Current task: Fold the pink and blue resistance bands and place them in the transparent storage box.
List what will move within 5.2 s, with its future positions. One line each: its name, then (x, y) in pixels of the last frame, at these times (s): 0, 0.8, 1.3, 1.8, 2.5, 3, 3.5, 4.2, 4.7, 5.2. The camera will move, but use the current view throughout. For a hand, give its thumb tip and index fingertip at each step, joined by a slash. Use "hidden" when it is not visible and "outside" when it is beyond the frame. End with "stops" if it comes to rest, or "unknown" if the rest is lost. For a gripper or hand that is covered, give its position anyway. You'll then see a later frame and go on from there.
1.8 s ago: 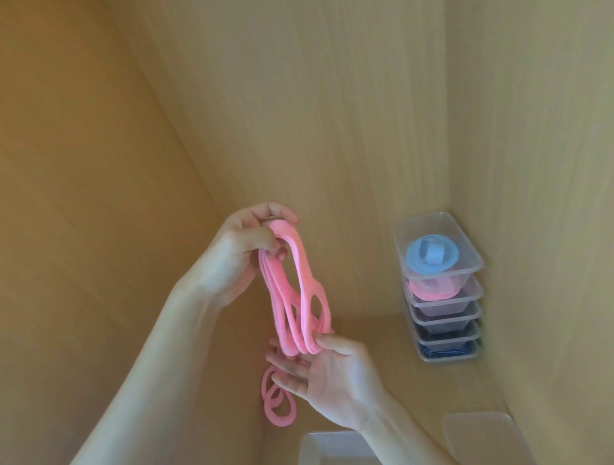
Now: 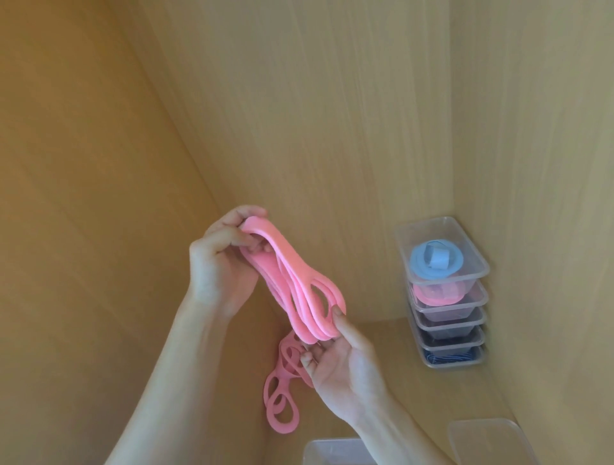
pink resistance bands: hidden (276, 304) (306, 328) (321, 366) (330, 365) (351, 365) (344, 383) (351, 396) (354, 425) (358, 427)

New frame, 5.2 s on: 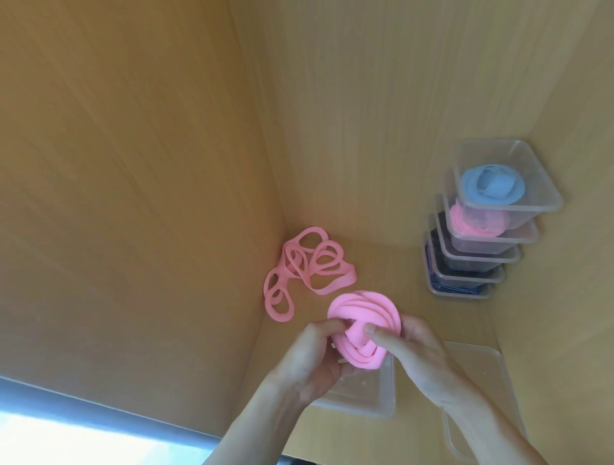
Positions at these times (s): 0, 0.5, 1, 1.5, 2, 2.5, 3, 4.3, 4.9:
pink resistance bands: (365, 328) (362, 329) (358, 331) (351, 359) (344, 360) (339, 379) stops
transparent box lid: (483, 396) (483, 396) (483, 396) (483, 396) (483, 396) (483, 396) (466, 400) (366, 359) (328, 341)
left hand: (354, 331)/(370, 324) (355, 332)/(355, 310) (351, 329)/(349, 307) (349, 333)/(354, 338) (329, 349)/(330, 328) (336, 388)/(340, 350) (337, 392)/(341, 352) (332, 343)/(320, 304) (312, 334)/(320, 342)
right hand: (366, 325)/(353, 312) (371, 321)/(370, 294) (368, 317)/(366, 291) (349, 365)/(355, 325) (342, 347)/(362, 347) (330, 356)/(364, 358) (432, 392)/(448, 401) (396, 389)/(393, 402) (376, 369)/(375, 378)

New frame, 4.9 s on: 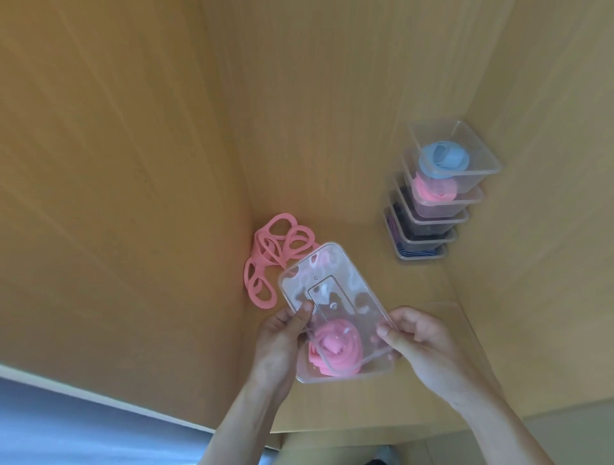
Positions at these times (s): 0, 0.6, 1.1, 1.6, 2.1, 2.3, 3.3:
transparent box lid: (337, 307) (347, 341) stops
left hand: (312, 308)/(319, 315) (309, 328)/(308, 349) (298, 328)/(288, 360) (299, 337)/(302, 309) (305, 343)/(319, 304) (319, 332)/(322, 304) (327, 328)/(323, 308)
right hand: (377, 327)/(377, 334) (380, 308)/(383, 314) (374, 309)/(378, 314) (369, 310)/(371, 309) (370, 312)/(365, 304) (373, 310)/(365, 307) (352, 318)/(353, 311)

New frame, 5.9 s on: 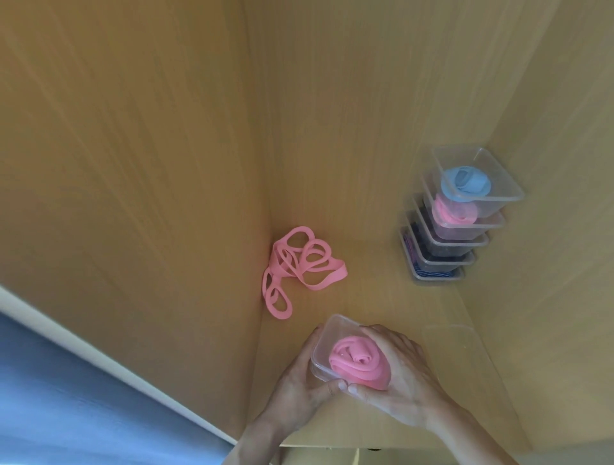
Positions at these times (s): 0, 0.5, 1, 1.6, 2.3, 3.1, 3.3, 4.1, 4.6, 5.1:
pink resistance bands: hidden hidden (353, 352) (362, 300) (470, 141) (460, 149) (477, 157) stops
pink resistance bands: (299, 266) (299, 266) (299, 266) (299, 266) (299, 266) (299, 266) (299, 266) (299, 266) (303, 262) (309, 254)
transparent storage box: hidden hidden (354, 354) (370, 306) (473, 135) (469, 141) (480, 151) stops
transparent box lid: hidden hidden (355, 348) (374, 299) (475, 124) (470, 130) (487, 144) stops
transparent storage box: hidden hidden (350, 366) (351, 351) stops

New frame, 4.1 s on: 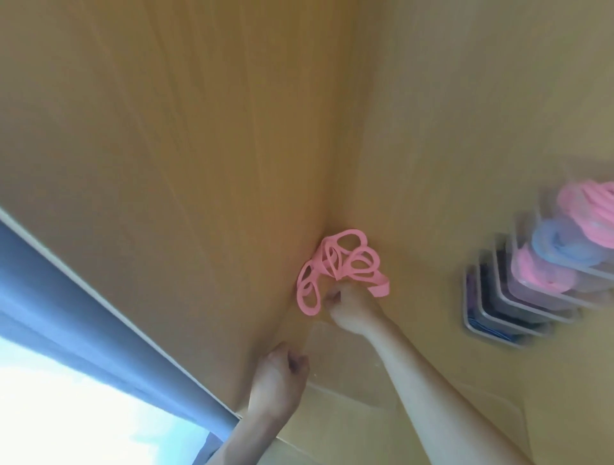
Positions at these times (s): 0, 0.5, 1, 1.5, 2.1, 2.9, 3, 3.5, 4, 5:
pink resistance bands: (341, 267) (348, 264) (358, 260) (374, 256) (384, 265) (340, 258) (336, 261) (354, 262) (379, 261) (339, 262)
left hand: (302, 355)/(297, 367) (284, 370)/(288, 355) (279, 366)/(297, 354) (310, 306)/(330, 297) (371, 248)/(374, 239) (330, 198)/(332, 187) (328, 204)/(321, 183) (335, 223)/(342, 203) (375, 191)/(380, 189) (350, 196)/(351, 166)
right hand: (330, 302)/(330, 311) (313, 280)/(308, 284) (321, 267)/(318, 272) (382, 180)/(382, 191) (395, 233)/(383, 246) (356, 263)/(351, 265) (353, 268)/(350, 259) (387, 234)/(387, 230) (382, 245)/(389, 235) (372, 264)/(373, 271)

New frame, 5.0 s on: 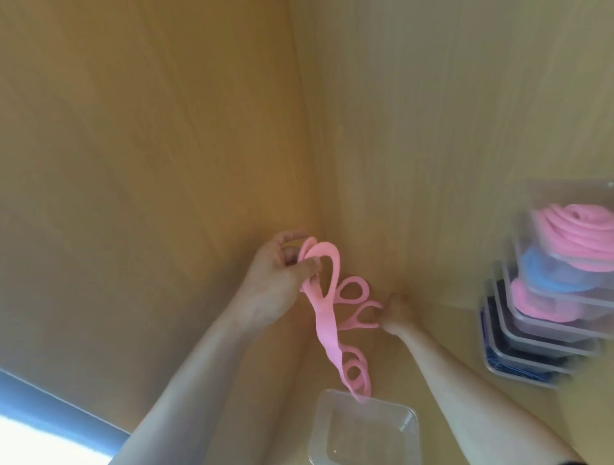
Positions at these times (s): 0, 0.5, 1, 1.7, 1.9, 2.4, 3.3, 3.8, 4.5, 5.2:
pink resistance bands: (332, 318) (326, 315) (349, 287) (387, 244) (397, 232) (387, 221) (424, 210) (398, 185) (410, 184) (350, 215)
left hand: (314, 260)/(312, 233) (294, 259)/(307, 237) (322, 207)/(337, 205) (367, 88)/(402, 99) (392, 90)/(416, 87) (370, 99)/(381, 63) (410, 280)/(405, 282) (376, 261)/(375, 251) (388, 223)/(402, 228) (336, 130)/(354, 165)
right hand: (378, 311)/(381, 318) (373, 286)/(375, 275) (398, 208)/(396, 193) (410, 87)/(408, 67) (403, 82)/(406, 58) (390, 75)/(392, 82) (419, 50)/(428, 43) (404, 22)/(411, 13) (463, 38)/(473, 57) (367, 268)/(355, 264)

